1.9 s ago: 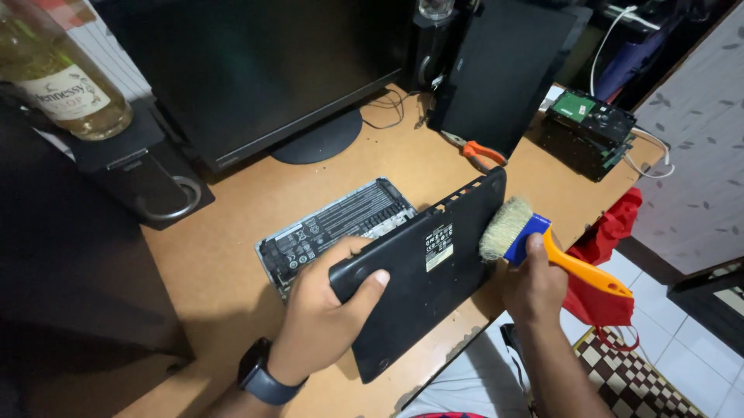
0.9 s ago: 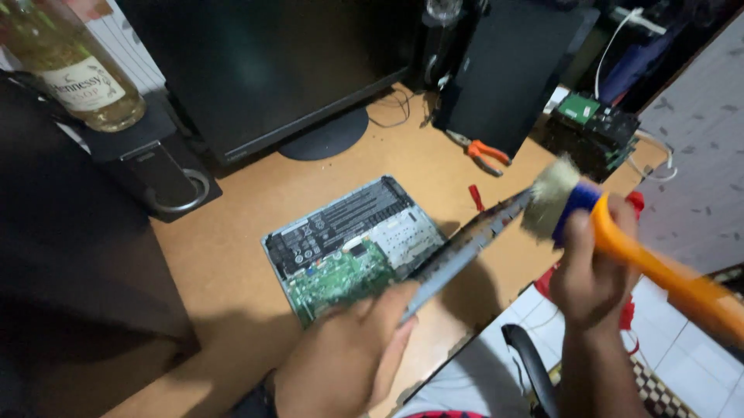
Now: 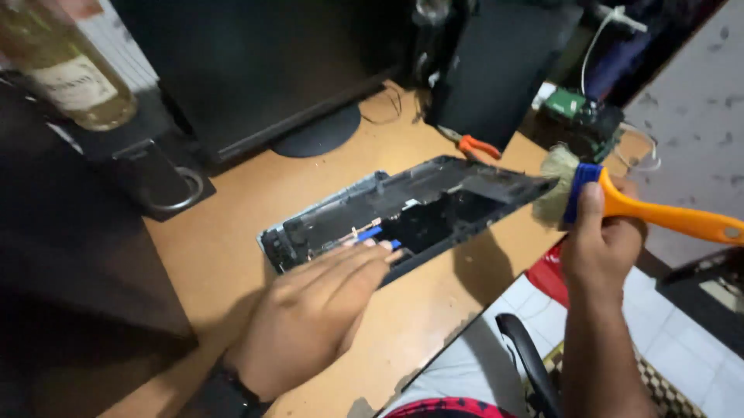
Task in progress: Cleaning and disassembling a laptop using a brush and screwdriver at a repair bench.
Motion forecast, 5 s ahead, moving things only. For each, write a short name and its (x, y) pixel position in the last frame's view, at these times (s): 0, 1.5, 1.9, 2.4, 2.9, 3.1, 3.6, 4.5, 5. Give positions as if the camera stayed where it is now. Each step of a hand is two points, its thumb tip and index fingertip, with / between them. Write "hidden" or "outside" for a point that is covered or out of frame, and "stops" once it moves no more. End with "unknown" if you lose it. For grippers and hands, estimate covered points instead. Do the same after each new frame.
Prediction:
black laptop bottom cover: (413, 215) (405, 211) (402, 188) (395, 182) (399, 180) (390, 181) (417, 187) (396, 186) (408, 192)
orange-handled brush: (622, 203) (548, 249) (457, 271) (491, 227) (424, 273) (481, 264) (507, 271) (466, 268) (429, 307)
left hand: (364, 282)/(393, 262) (333, 216)/(347, 210) (337, 249)/(345, 245) (334, 244)/(338, 228) (344, 247)/(344, 225) (326, 235)/(336, 222) (335, 223)/(349, 205) (326, 214)/(340, 200) (333, 223)/(345, 204)
right hand: (595, 184)/(589, 180) (514, 237)/(541, 202) (443, 261)/(456, 234) (446, 235)/(449, 224) (393, 252)/(412, 270) (458, 249)/(452, 248) (476, 262)/(481, 238) (442, 277)/(425, 240) (429, 295)/(385, 281)

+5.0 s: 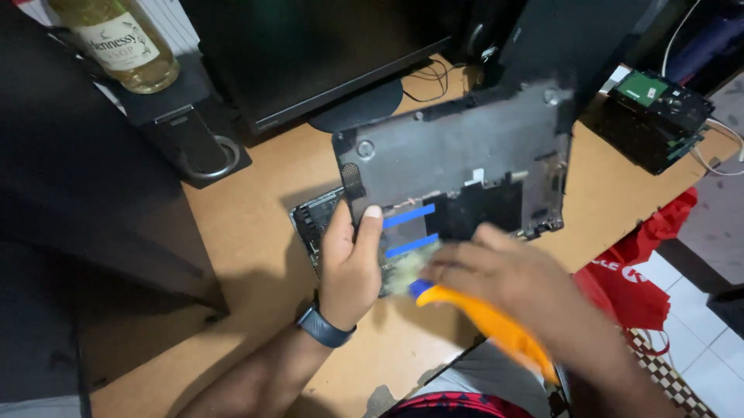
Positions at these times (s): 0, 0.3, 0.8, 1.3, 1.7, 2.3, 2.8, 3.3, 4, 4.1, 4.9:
black laptop bottom cover: (456, 180) (468, 198) (449, 184) (432, 170) (410, 154) (406, 158) (408, 153) (412, 149) (400, 159) (401, 162) (437, 189)
orange-handled brush: (465, 305) (516, 193) (641, 143) (582, 170) (606, 260) (591, 189) (587, 179) (587, 173) (582, 175) (587, 170) (551, 152)
left hand: (371, 207)/(384, 187) (389, 219)/(397, 201) (369, 214)/(378, 196) (351, 191)/(366, 180) (320, 175)/(323, 144) (300, 159)/(314, 138) (293, 159)/(310, 134) (284, 155)/(307, 137) (284, 164)/(303, 141) (286, 164)/(306, 140) (366, 220)/(375, 203)
right hand: (466, 293)/(420, 273) (465, 178)/(474, 193) (599, 124)/(613, 123) (507, 162)/(531, 144) (554, 242)/(551, 259) (581, 186)/(586, 165) (576, 167)/(577, 151) (579, 172)/(588, 153) (573, 171)/(588, 154) (579, 169)/(589, 153) (531, 144)/(526, 148)

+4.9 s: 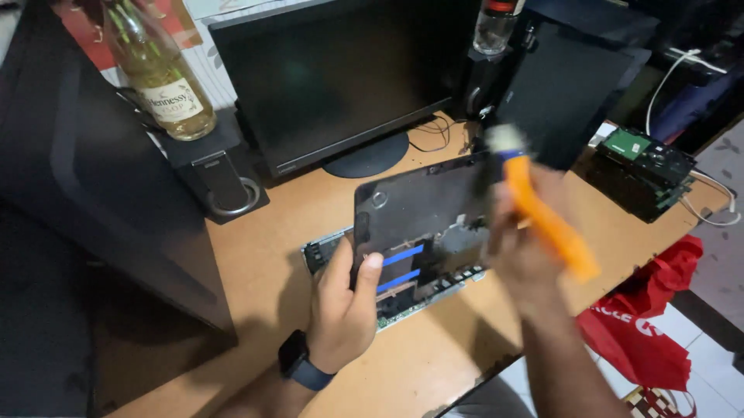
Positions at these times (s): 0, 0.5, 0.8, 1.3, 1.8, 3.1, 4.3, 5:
black laptop bottom cover: (432, 230) (415, 205) (408, 205) (405, 194) (400, 198) (381, 197) (387, 198) (411, 213)
orange-handled brush: (532, 200) (528, 236) (527, 242) (521, 265) (489, 276) (570, 253) (570, 253) (574, 246)
left hand: (369, 256)/(378, 242) (330, 233)/(345, 226) (325, 230)/(338, 231) (323, 231)/(335, 237) (321, 227)/(333, 210) (309, 212)/(322, 196) (313, 212)/(328, 199) (324, 218)/(336, 208)
right hand: (514, 192)/(512, 196) (494, 245)/(494, 239) (497, 246)/(506, 239) (514, 276)/(496, 254) (478, 276)/(472, 266) (568, 255)/(573, 231) (574, 253)/(572, 230) (598, 264)/(603, 238)

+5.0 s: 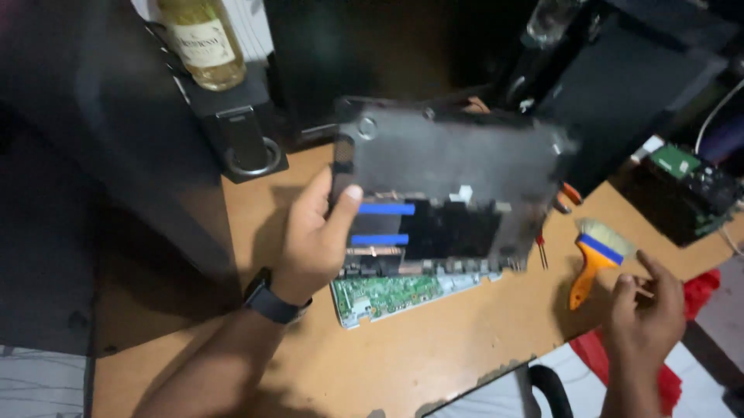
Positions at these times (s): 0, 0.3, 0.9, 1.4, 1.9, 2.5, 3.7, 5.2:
black laptop bottom cover: (448, 195) (466, 223) (473, 246) (491, 247) (501, 241) (458, 253) (501, 207) (455, 237)
left hand: (355, 188)/(367, 179) (370, 201)/(381, 204) (386, 190)/(391, 160) (400, 175)/(409, 165) (391, 175)/(399, 171) (396, 288)/(384, 281) (391, 192)/(404, 178) (398, 179)/(402, 175)
right hand: (625, 276)/(636, 250) (549, 264)/(535, 254) (554, 265)/(535, 252) (557, 270)/(536, 258) (537, 263)/(513, 241) (514, 265)/(533, 227) (561, 261)/(580, 225) (550, 278)/(542, 251)

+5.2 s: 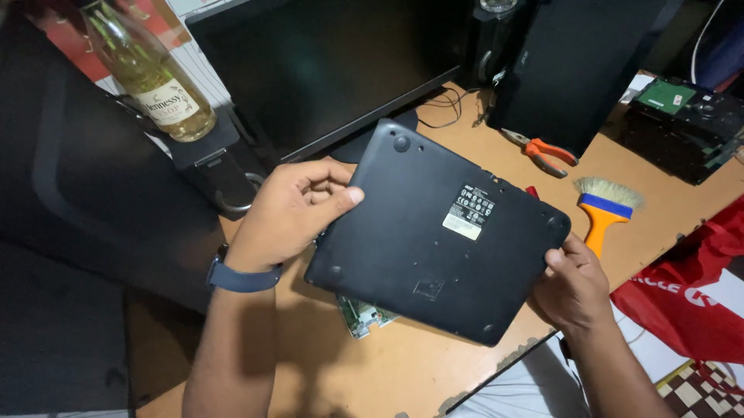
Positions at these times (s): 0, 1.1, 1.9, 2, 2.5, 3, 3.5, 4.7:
black laptop bottom cover: (436, 232) (689, 190) (562, 114) (559, 111) (547, 110) (547, 110) (552, 112) (538, 141)
orange-handled brush: (603, 215) (603, 215) (603, 215) (603, 215) (603, 215) (603, 215) (603, 215) (586, 201)
left hand: (360, 190)/(365, 185) (344, 224)/(351, 176) (353, 233)/(371, 175) (354, 233)/(372, 177) (352, 234)/(372, 180) (355, 236)/(373, 185) (367, 246)/(387, 200) (321, 284)/(314, 251)
right hand: (546, 253)/(535, 227) (724, 282)/outside (605, 160)/(611, 156) (598, 159)/(604, 156) (581, 163)/(584, 157) (579, 162)/(588, 163) (591, 160)/(610, 155) (643, 207)/(626, 205)

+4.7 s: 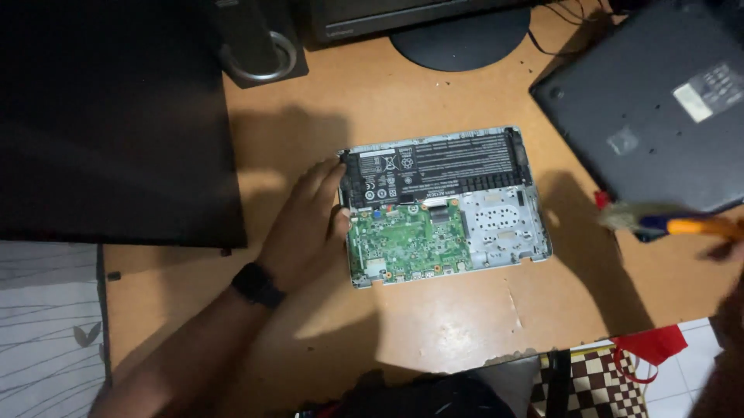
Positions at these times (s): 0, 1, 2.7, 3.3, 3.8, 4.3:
black laptop bottom cover: (657, 116) (597, 164) outside outside outside (664, 270)
orange-handled brush: (674, 223) outside outside outside outside outside
right hand: (720, 247)/(699, 233) (697, 216)/(728, 215) outside outside (740, 370)/(736, 355) outside

